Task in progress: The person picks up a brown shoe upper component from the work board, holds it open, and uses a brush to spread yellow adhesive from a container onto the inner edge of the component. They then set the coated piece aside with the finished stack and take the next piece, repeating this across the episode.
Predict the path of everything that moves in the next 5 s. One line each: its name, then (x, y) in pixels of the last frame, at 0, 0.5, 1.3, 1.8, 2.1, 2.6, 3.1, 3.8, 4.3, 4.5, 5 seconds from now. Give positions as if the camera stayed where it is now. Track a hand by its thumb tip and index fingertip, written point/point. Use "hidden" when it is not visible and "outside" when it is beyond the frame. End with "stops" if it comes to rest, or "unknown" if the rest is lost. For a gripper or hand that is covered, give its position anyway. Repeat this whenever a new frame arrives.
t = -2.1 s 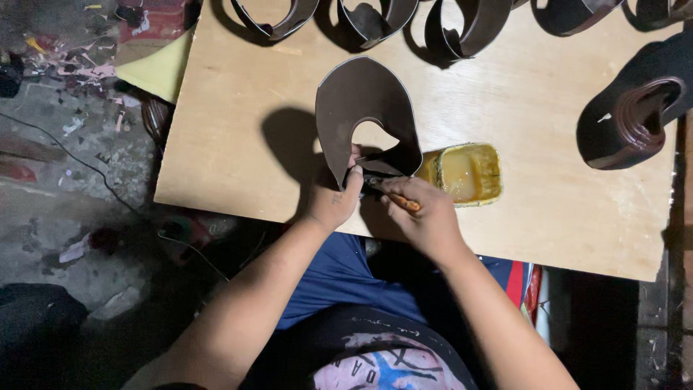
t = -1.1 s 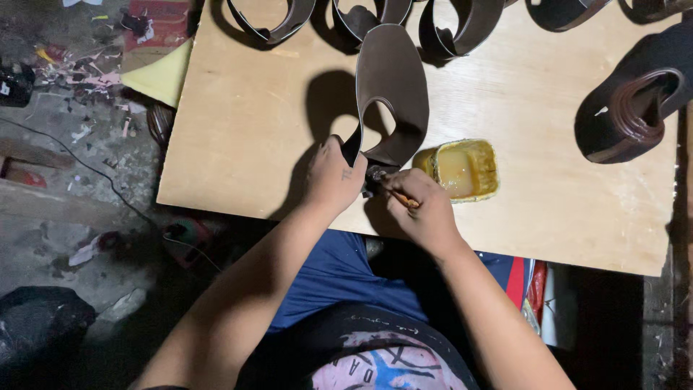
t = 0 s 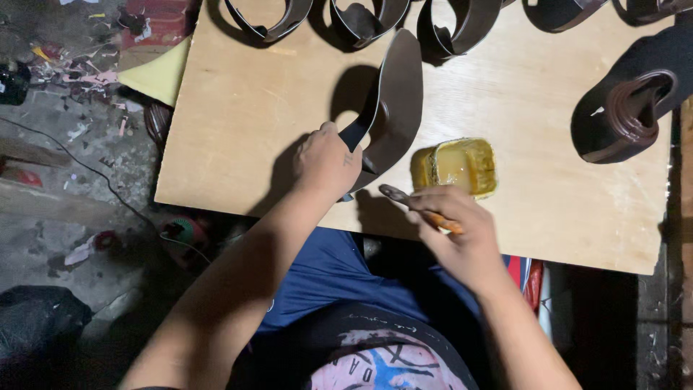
orange-handled glue brush: (421, 210) (383, 204) (384, 211) (384, 213) (389, 219) (394, 214) (386, 214) (376, 208) (391, 210) (382, 207) (464, 220)
brown and black shoe upper: (390, 112) (396, 112) (399, 112) (390, 119) (396, 125) (398, 127) (372, 124) (322, 133) (325, 135) (330, 136) (343, 125)
left hand: (356, 147)/(335, 141) (358, 154)/(339, 147) (362, 163)/(345, 155) (358, 172)/(338, 163) (360, 178)/(340, 167) (363, 183)/(343, 170) (349, 179)/(343, 171) (332, 177)/(336, 176) (334, 178)/(331, 178) (335, 180)/(332, 178) (342, 179)/(338, 175)
right hand: (416, 221)/(417, 209) (372, 213)/(373, 198) (378, 220)/(381, 207) (378, 221)/(377, 208) (384, 228)/(389, 219) (389, 227)/(391, 215) (382, 227)/(382, 214) (374, 218)/(368, 207) (395, 212)/(389, 208) (390, 216)/(384, 210) (442, 213)/(441, 207)

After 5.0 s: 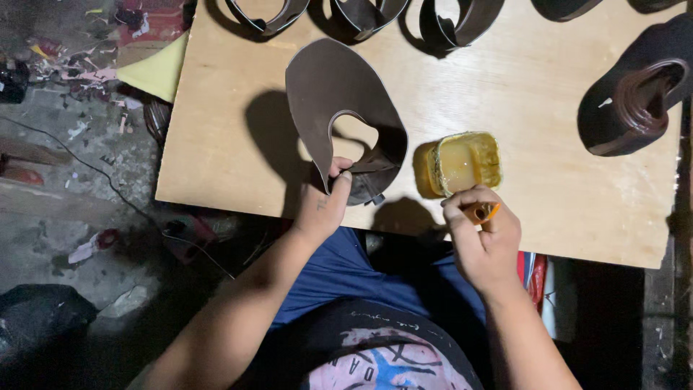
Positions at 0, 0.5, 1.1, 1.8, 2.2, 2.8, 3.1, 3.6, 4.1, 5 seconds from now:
orange-handled glue brush: (472, 216) (480, 218) (655, 33) (604, 153) (633, 148) (621, 155) (658, 217) (445, 260) (442, 240) (456, 216)
brown and black shoe upper: (345, 119) (407, 166) (567, 2) outside stops
brown and black shoe upper: (635, 87) (635, 87) (635, 87) (635, 87) (635, 87) outside outside (348, 177) (316, 181) (321, 218)
left hand: (345, 175)/(342, 171) (374, 205)/(395, 206) (345, 142)/(352, 152) (344, 136)/(351, 152) (344, 141)/(349, 155) (343, 146)/(347, 158) (361, 157)/(367, 155) (375, 211)/(392, 185) (343, 200)/(357, 176) (346, 235)/(358, 234)
right hand: (450, 209)/(449, 203) (457, 217)/(462, 199) (614, 29)/(619, 29) (661, 151)/(632, 152) (621, 151)/(655, 114) (612, 153)/(630, 148) (606, 190)/(633, 194) (397, 260)/(416, 221) (428, 241)/(427, 218) (439, 202)/(418, 181)

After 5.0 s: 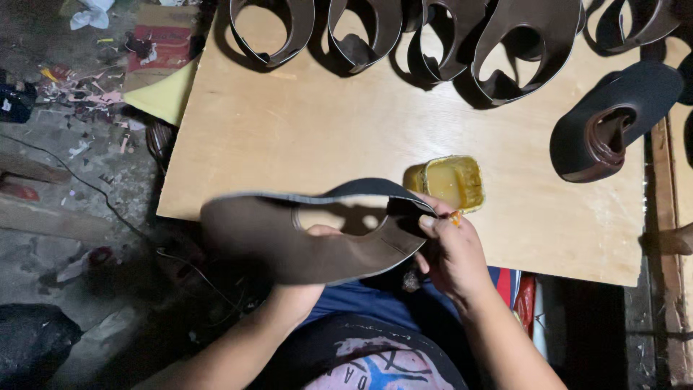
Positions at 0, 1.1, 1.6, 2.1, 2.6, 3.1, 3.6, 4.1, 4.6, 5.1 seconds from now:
orange-handled glue brush: (444, 233) (418, 202) (454, 158) (466, 183) (476, 211) (369, 178) (368, 164) (372, 171) (430, 177) (481, 181)
brown and black shoe upper: (319, 233) (316, 226) (323, 205) (327, 198) (326, 197) (321, 198) (321, 196) (319, 196) (320, 193) (321, 187)
left hand: (341, 251)/(353, 251) (363, 220)/(369, 216) (351, 186)/(343, 165) (351, 187)/(346, 166) (352, 187)/(348, 178) (353, 190)/(355, 173) (352, 189)/(354, 171) (354, 190)/(357, 172) (351, 189)/(348, 174) (346, 181)/(345, 170)
right hand: (428, 219)/(409, 201) (390, 205)/(387, 212) (451, 144)/(448, 138) (463, 193)/(464, 179) (467, 214)/(467, 200) (366, 184)/(371, 173) (362, 167)/(363, 161) (367, 176)/(369, 168) (432, 184)/(435, 176) (474, 181)/(485, 181)

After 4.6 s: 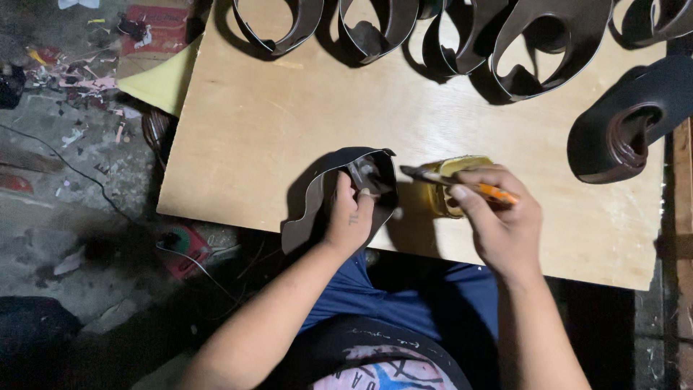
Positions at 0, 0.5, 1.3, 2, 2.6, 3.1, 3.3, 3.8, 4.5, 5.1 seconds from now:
orange-handled glue brush: (459, 185) (515, 190) (396, 176) (435, 196) (458, 198) (516, 195) (441, 197) (385, 160) (403, 180) (410, 183)
left hand: (365, 190)/(362, 174) (360, 181)/(358, 169) (363, 182)/(359, 158) (366, 187)/(363, 172) (361, 180)/(360, 166) (362, 182)/(362, 169) (362, 182)/(364, 166) (369, 181)/(367, 164) (357, 175)/(355, 163) (357, 177)/(355, 152)
right hand: (461, 192)/(464, 183) (508, 190)/(520, 190) (387, 183)/(392, 173) (428, 194)/(434, 193) (457, 205)/(463, 195) (502, 200)/(513, 200) (446, 207)/(452, 197) (387, 170)/(389, 163) (407, 186)/(407, 180) (413, 182)/(415, 178)

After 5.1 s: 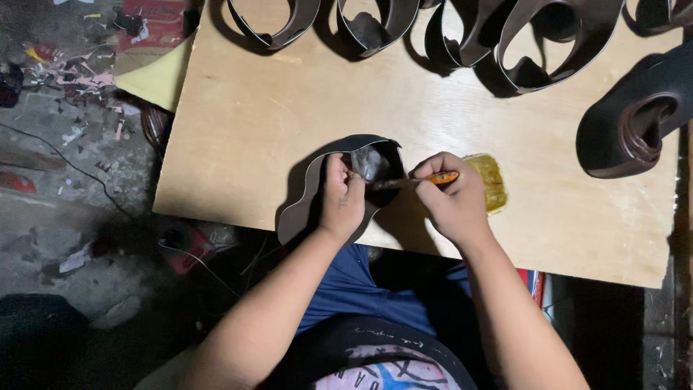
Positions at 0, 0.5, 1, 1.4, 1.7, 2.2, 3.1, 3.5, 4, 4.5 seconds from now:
orange-handled glue brush: (414, 181) (419, 194) (421, 186) (434, 198) (395, 169) (405, 179) (443, 207) (426, 215) (460, 220) (420, 234)
brown and black shoe upper: (339, 190) (340, 189) (345, 192) (340, 191) (335, 191) (339, 190) (344, 194) (347, 219) (340, 201) (339, 151)
left hand: (359, 175)/(356, 149) (358, 180)/(358, 161) (364, 183)/(365, 167) (358, 179)/(349, 148) (360, 175)/(349, 144) (361, 180)/(354, 151) (365, 189)/(355, 157) (370, 214)/(372, 188) (383, 335)/(398, 313) (378, 224)/(354, 191)
right hand: (417, 181)/(419, 176) (422, 197)/(424, 194) (414, 191)/(420, 185) (439, 197)/(440, 196) (396, 178)/(399, 172) (408, 177)/(413, 175) (465, 194)/(459, 195) (415, 222)/(419, 197) (441, 219)/(434, 210) (396, 232)/(401, 210)

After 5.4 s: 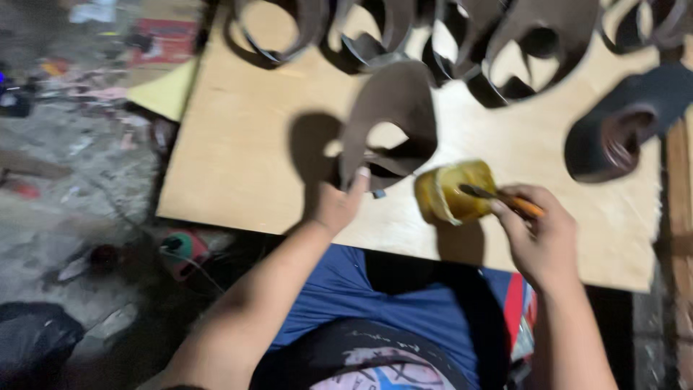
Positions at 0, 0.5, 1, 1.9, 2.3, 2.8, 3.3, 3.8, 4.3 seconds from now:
orange-handled glue brush: (501, 199) (531, 212) (389, 198) (385, 197) (397, 206) (513, 201) (392, 209) (395, 213) (395, 202)
brown and black shoe upper: (388, 126) (362, 114) (364, 121) (352, 113) (356, 115) (391, 127) (394, 119) (406, 124) (411, 130)
left hand: (363, 173)/(361, 164) (354, 171)/(356, 156) (354, 170)/(357, 158) (350, 165)/(357, 157) (348, 167)/(350, 160) (356, 167)/(342, 161) (359, 162)/(345, 154) (368, 160)/(351, 155) (377, 173)/(358, 159)
right hand: (497, 207)/(505, 197) (516, 218)/(525, 210) (391, 207)/(393, 192) (384, 206)/(385, 192) (400, 213)/(401, 204) (505, 201)/(514, 199) (397, 226)/(388, 207) (405, 233)/(392, 211) (400, 230)/(393, 208)

